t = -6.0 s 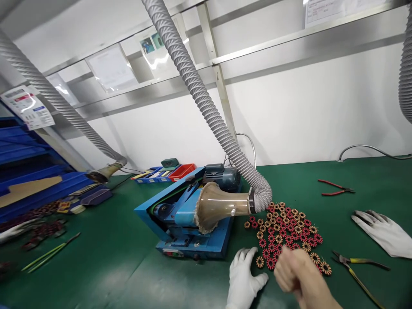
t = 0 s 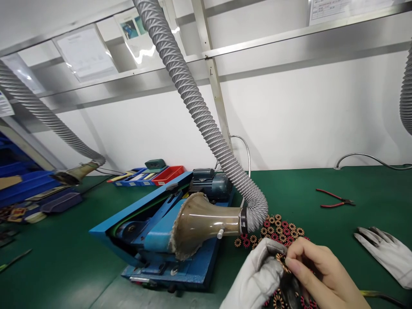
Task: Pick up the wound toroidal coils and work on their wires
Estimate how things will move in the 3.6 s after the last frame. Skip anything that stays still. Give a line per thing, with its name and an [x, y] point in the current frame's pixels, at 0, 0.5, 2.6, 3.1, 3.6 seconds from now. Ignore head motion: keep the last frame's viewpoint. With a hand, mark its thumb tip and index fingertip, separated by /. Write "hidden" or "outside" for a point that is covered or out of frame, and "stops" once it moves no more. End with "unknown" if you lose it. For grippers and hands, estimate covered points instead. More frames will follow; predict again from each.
copper-wound toroidal coil: [283, 262] [282, 260] [279, 270] [284, 260] [281, 258]
left hand: [280, 264]/[286, 254] [277, 256]/[283, 255] [286, 283]/[282, 263] [282, 259]/[285, 253] [281, 260]/[285, 248]

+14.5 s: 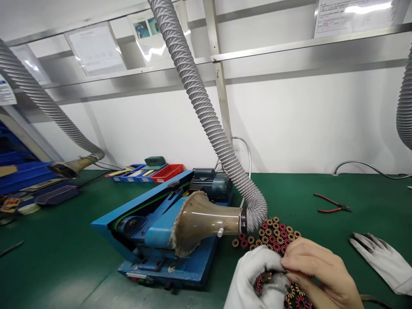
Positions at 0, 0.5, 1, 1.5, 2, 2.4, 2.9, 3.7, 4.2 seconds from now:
right hand: [288, 270]/[281, 272] [298, 255]/[303, 284] [286, 267]/[281, 271] [295, 252]/[303, 284] [284, 267]/[279, 274] [289, 268]/[283, 280] [291, 256]/[292, 270] [286, 263]/[284, 270] [327, 240]/[329, 259]

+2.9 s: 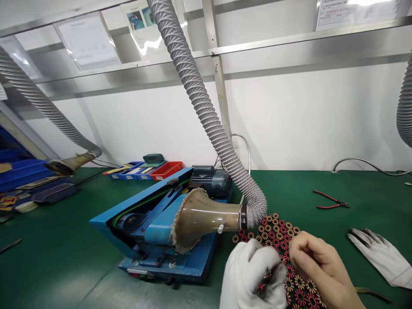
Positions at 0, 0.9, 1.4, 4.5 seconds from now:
copper-wound toroidal coil: [268, 273] hidden hidden [277, 273]
right hand: [292, 251]/[293, 265] [287, 258]/[285, 265] [327, 235]/[329, 254] [336, 277]/[336, 266]

